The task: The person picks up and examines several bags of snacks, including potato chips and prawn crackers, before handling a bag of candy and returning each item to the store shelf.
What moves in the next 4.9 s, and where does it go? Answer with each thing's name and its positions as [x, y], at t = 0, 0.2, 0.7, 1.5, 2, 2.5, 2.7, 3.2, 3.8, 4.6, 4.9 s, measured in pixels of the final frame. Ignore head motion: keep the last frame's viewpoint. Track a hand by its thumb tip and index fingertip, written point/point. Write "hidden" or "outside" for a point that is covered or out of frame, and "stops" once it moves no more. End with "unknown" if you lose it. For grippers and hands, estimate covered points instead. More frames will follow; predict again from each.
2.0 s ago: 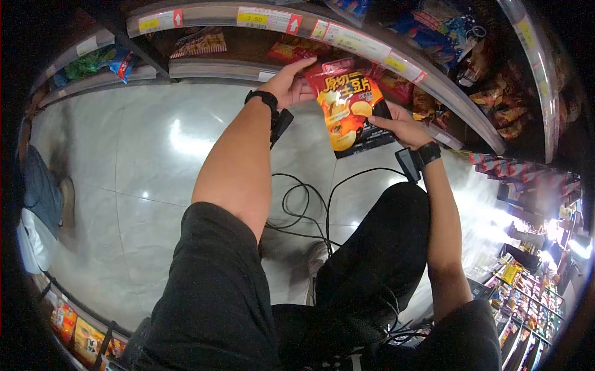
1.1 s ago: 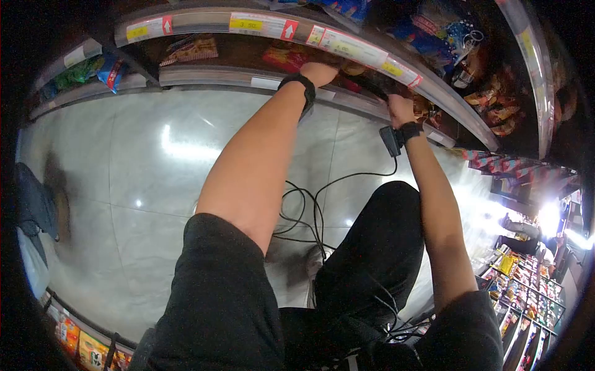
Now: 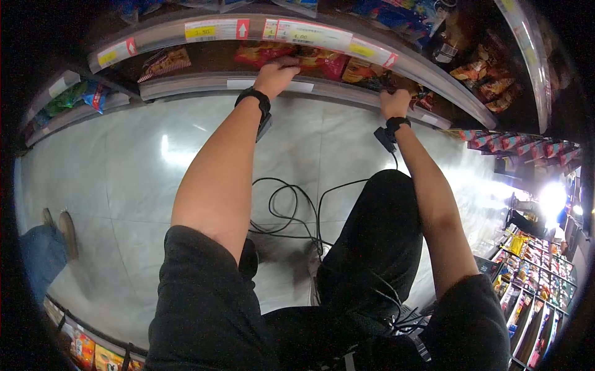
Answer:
red and black potato chip bag: [368, 74] [364, 73] [364, 73] [334, 91] [314, 104] [271, 143] [271, 142] [288, 119] [369, 75] [363, 76] [363, 76]
red and black potato chip bag: hidden [410, 86] [409, 92] [351, 87] [323, 76] [297, 76] [277, 76] [268, 71] [293, 74] [285, 80] [290, 83]
left hand: [298, 68]/[297, 63] [298, 70]/[297, 65] [296, 66]/[298, 63] [337, 67]/[338, 70] [304, 55]/[308, 57] [268, 62]/[272, 63] [256, 62]/[257, 59] [236, 61]/[243, 59] [264, 63]/[269, 58] [256, 67]/[263, 66] [264, 71]/[267, 70]
right hand: [383, 91]/[390, 91] [406, 88]/[420, 90] [426, 94]/[430, 89] [352, 118]/[339, 102] [351, 97]/[363, 82] [292, 141]/[312, 126] [284, 152]/[301, 134] [309, 127]/[311, 129] [387, 90]/[386, 81] [393, 92]/[402, 91] [396, 87]/[406, 84]

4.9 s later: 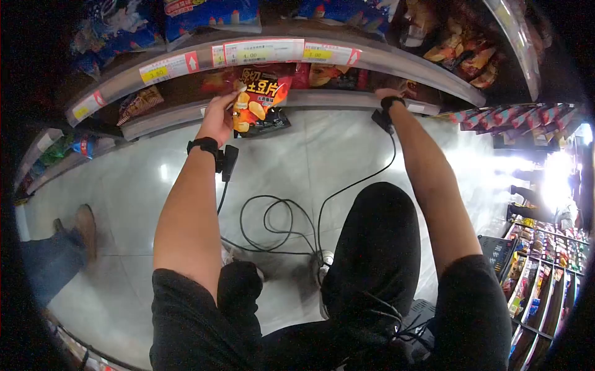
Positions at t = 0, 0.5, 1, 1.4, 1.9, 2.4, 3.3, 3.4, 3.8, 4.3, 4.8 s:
red and black potato chip bag: [261, 100] [323, 97] [336, 100] [344, 96] [382, 90] [407, 91] hidden hidden hidden hidden hidden
left hand: [233, 94]/[236, 91] [299, 77]/[308, 80] [329, 107]/[323, 93] [338, 99]/[332, 88] [336, 100]/[332, 99] [310, 107]/[304, 107] [278, 152]/[269, 145] [282, 151]/[273, 144] [312, 148]/[307, 141] [349, 99]/[333, 84] unknown
right hand: [374, 82]/[385, 77] [333, 119]/[330, 112] [351, 121]/[352, 118] [359, 104]/[344, 114] [385, 91]/[385, 100] [409, 90]/[409, 92] [376, 156]/[374, 145] [380, 148]/[379, 138] [405, 62]/[411, 49] [389, 38]/[412, 22] unknown

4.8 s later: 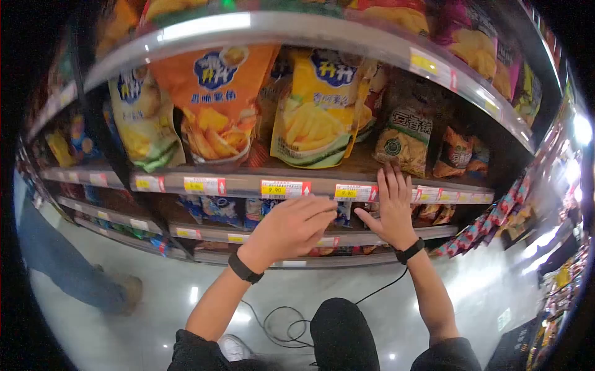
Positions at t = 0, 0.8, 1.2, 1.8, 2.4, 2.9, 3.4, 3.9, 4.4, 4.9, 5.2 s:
left hand: [323, 229]/[335, 215] [330, 247]/[330, 200] [270, 212]/[246, 168] [245, 209]/[201, 163] [255, 206]/[207, 159] [266, 197]/[219, 165] [215, 250]/[189, 220] [74, 95]/[98, 107] unknown
right hand: [360, 209]/[383, 170] [365, 216]/[388, 170] [359, 214]/[385, 171] [255, 191]/[265, 149] [307, 202]/[303, 191] [296, 202]/[295, 192] [330, 258]/[324, 242] unknown

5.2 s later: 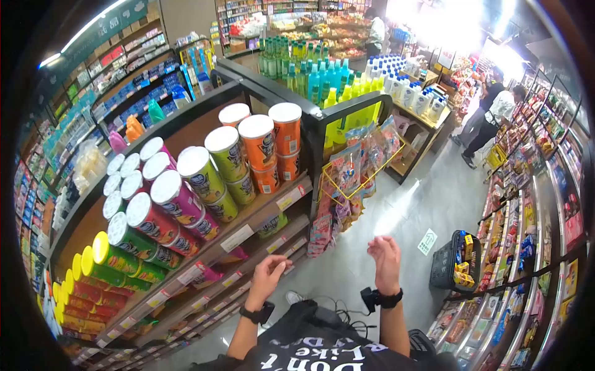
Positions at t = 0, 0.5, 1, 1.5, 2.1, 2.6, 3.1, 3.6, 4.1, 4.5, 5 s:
clear candy bag with monkey print: [342, 173] [342, 173] [358, 161] [358, 171] [356, 169] [354, 173] [358, 173] [361, 167] [366, 181] [359, 182] [366, 160]
left hand: [284, 263]/[287, 259] [285, 223]/[287, 219] [350, 206]/[335, 199] [376, 181]/[359, 177] [373, 174]/[358, 172] [377, 177]/[359, 174] [381, 180]/[364, 175] [382, 176]/[362, 172] [381, 170]/[366, 166] [372, 173]/[362, 171] [398, 167]/[356, 159]
right hand: [382, 239]/[378, 239] [348, 173]/[365, 154] [361, 164]/[364, 143] [385, 169]/[370, 150] [381, 167]/[379, 169] [385, 170]/[379, 170] [387, 171]/[382, 171] [387, 167]/[379, 163] [401, 176]/[388, 166] [397, 176]/[383, 165] [385, 168]/[374, 150]

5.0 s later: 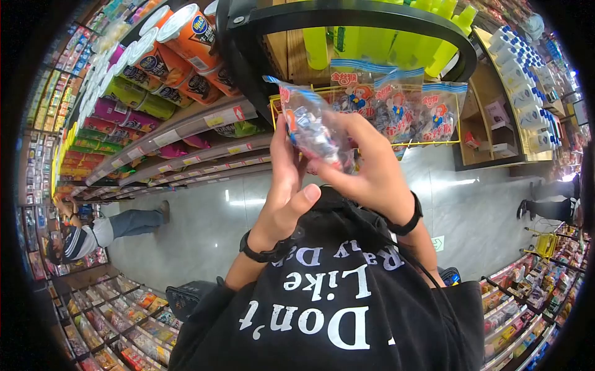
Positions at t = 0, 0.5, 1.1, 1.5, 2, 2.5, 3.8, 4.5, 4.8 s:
clear candy bag with monkey print: [313, 125] [301, 112] [291, 115] [286, 122] stops
clear candy bag with monkey print: [355, 91] [355, 91] [355, 91] [356, 104] [368, 60] [340, 183] [310, 149] stops
left hand: [314, 189]/[286, 114] [322, 163]/[294, 115] [314, 157]/[290, 117] [316, 161]/[290, 119] [312, 162]/[283, 122] [342, 212]/[336, 173] [317, 190]/[320, 169] [317, 186]/[319, 164] unknown
right hand: [320, 164]/[329, 117] [315, 132]/[322, 99] [365, 91]/[370, 60] [360, 89]/[361, 70] [402, 57]/[434, 56] [354, 168]/[368, 137] [347, 187]/[337, 162] stops

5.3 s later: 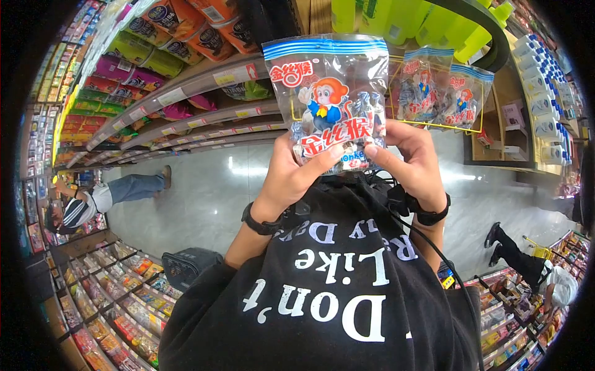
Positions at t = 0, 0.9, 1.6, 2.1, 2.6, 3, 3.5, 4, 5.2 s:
clear candy bag with monkey print: [331, 106] [364, 93] [373, 95] [381, 104] [377, 75] [389, 75] [391, 73] [397, 70] [397, 70]
clear candy bag with monkey print: [423, 86] [423, 86] [423, 86] [427, 74] [440, 75] [452, 84] [448, 87] [458, 88] [458, 88]
clear candy bag with monkey print: [465, 97] [465, 97] [465, 97] [465, 97] [465, 97] [465, 97] [465, 97] [465, 97] [392, 120]
left hand: [339, 150]/[340, 127] [339, 124]/[326, 91] [345, 126]/[334, 86] [355, 123]/[347, 88] [354, 88]/[353, 85] [363, 76]/[362, 63] [366, 60]/[366, 41] [377, 84]/[384, 61] [392, 137]/[395, 122]
right hand: [368, 152]/[362, 129] [384, 108]/[391, 93] [402, 107]/[409, 85] [438, 70]/[435, 45] [463, 54]/[463, 48] [467, 60]/[467, 54] [464, 64]/[464, 57] [483, 87]/[501, 73] [407, 172]/[406, 141]

